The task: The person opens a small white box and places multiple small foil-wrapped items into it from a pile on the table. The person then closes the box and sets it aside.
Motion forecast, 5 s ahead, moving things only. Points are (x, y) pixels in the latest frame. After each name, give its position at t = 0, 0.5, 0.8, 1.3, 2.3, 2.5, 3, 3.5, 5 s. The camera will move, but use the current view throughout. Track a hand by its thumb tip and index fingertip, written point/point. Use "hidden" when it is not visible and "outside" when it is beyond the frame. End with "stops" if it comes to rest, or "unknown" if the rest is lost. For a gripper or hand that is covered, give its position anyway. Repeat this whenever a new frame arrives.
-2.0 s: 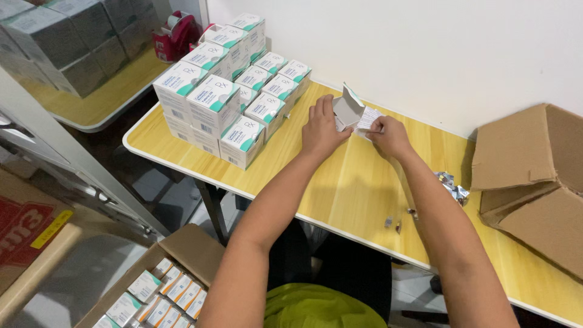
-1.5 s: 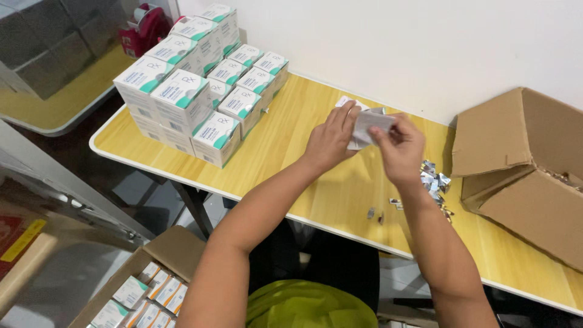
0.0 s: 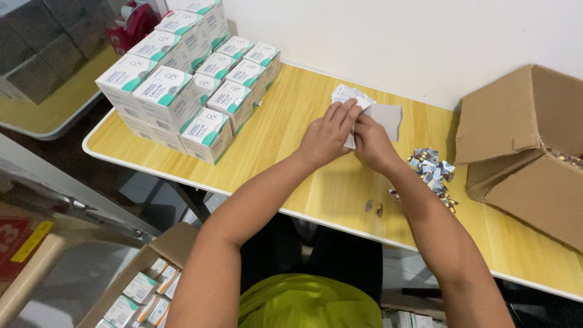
small white and teal medicine box: (359, 128) (361, 129) (349, 110) (376, 131) (360, 133) stops
large cardboard carton of foil packets: (528, 153) (528, 153) (528, 153) (528, 153) outside outside outside outside outside
handful of foil packets: hidden hidden hidden hidden hidden hidden hidden (562, 146) (412, 149)
left hand: (348, 146)/(358, 105) (349, 147)/(360, 106) (361, 141)/(327, 97) (395, 149)/(378, 109) (535, 217)/(529, 203) (535, 218)/(530, 204) (535, 216)/(535, 199) (541, 212)/(542, 192) (401, 225)/(397, 155)
right hand: (357, 133)/(348, 128) (357, 141)/(343, 133) (401, 121)/(389, 115) outside outside (565, 170)/outside (506, 174)/(516, 143) (540, 154)/(543, 148) (405, 161)/(404, 148)

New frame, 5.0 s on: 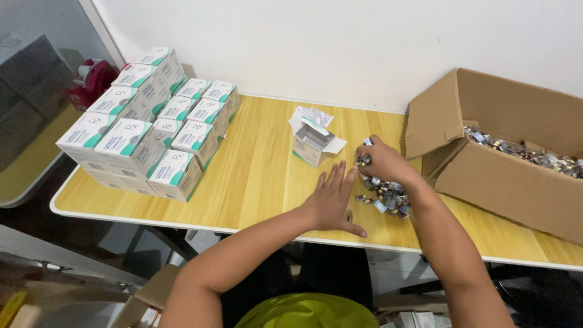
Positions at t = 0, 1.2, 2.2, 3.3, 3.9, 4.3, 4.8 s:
small white and teal medicine box: (312, 145) (314, 138) (324, 127) (324, 132) (324, 132) (324, 132) (334, 133)
handful of foil packets: (366, 159) (369, 173) (369, 180) stops
left hand: (364, 234)/(351, 167) (312, 150)/(314, 145) (345, 156)/(345, 142) (337, 172)/(334, 173) (333, 159)/(334, 153) (335, 154)/(334, 144) (325, 151)/(325, 152)
right hand: (362, 172)/(359, 160) (373, 143)/(361, 141) (361, 155)/(355, 146) (371, 139)/(372, 136) (366, 131)/(369, 128) (355, 122)/(357, 116) (363, 142)/(366, 138)

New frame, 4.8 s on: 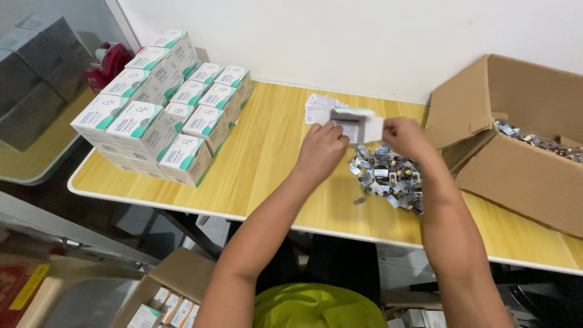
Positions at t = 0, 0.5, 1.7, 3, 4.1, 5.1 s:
left hand: (340, 146)/(340, 147) (355, 167)/(355, 162) (347, 157)/(344, 158) (356, 140)/(356, 130) (361, 160)/(364, 147) (360, 169)/(361, 156)
right hand: (380, 136)/(383, 133) (378, 150)/(376, 144) (363, 119)/(366, 112) (376, 155)/(375, 150) (367, 159)/(366, 154) (363, 160)/(361, 158)

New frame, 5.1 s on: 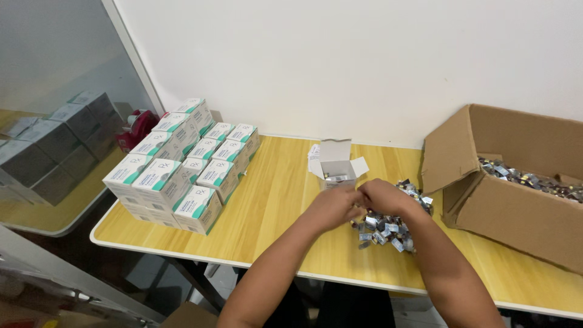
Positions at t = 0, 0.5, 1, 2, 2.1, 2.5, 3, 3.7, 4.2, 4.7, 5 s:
small foil packet: hidden hidden (356, 197) (359, 210) (359, 210) (355, 163) hidden hidden hidden hidden hidden
left hand: (360, 213)/(361, 200) (354, 222)/(358, 216) (350, 195)/(352, 192) (346, 182)/(349, 170) (347, 188)/(353, 175) (342, 185)/(346, 175) (361, 203)/(358, 187) (363, 208)/(364, 204) (352, 197)/(347, 195) (365, 231)/(363, 222) (358, 221)/(349, 213)
right hand: (365, 204)/(363, 202) (368, 183)/(365, 182) (367, 185)/(364, 184) (366, 181)/(366, 177) (363, 201)/(364, 192) (363, 171)/(362, 165) (376, 198)/(373, 192) (385, 173)/(386, 169) (366, 189)/(366, 184) (380, 204)/(375, 200) (378, 208)/(376, 205)

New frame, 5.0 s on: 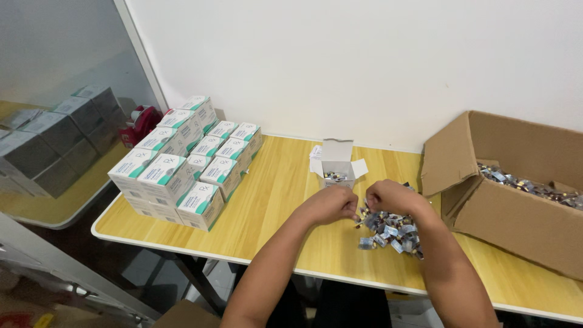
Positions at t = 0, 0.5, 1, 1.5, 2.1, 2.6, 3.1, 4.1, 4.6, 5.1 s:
left hand: (356, 221)/(347, 212) (342, 174)/(341, 167) (348, 214)/(343, 204) (352, 207)/(350, 207) (347, 191)/(349, 188) (358, 220)/(357, 212) (355, 199)/(352, 198) (361, 198)/(350, 198) (354, 232)/(348, 222) (343, 175)/(340, 164)
right hand: (375, 208)/(373, 205) (371, 181)/(370, 178) (379, 196)/(376, 193) (371, 209)/(367, 203) (368, 198)/(367, 200) (368, 198)/(366, 199) (365, 208)/(359, 199) (369, 223)/(365, 211) (368, 193)/(364, 193) (366, 218)/(365, 211)

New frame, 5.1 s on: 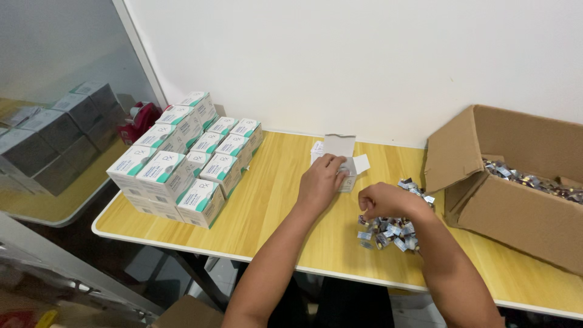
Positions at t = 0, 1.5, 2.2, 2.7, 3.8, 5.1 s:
left hand: (345, 173)/(342, 162) (365, 207)/(355, 203) (368, 233)/(363, 228) (363, 235)/(370, 220) (345, 169)/(339, 160) (333, 229)/(330, 222)
right hand: (368, 217)/(367, 210) (383, 181)/(380, 177) (358, 165)/(357, 154) (370, 222)/(365, 214) (363, 180)/(364, 178) (354, 203)/(355, 199)

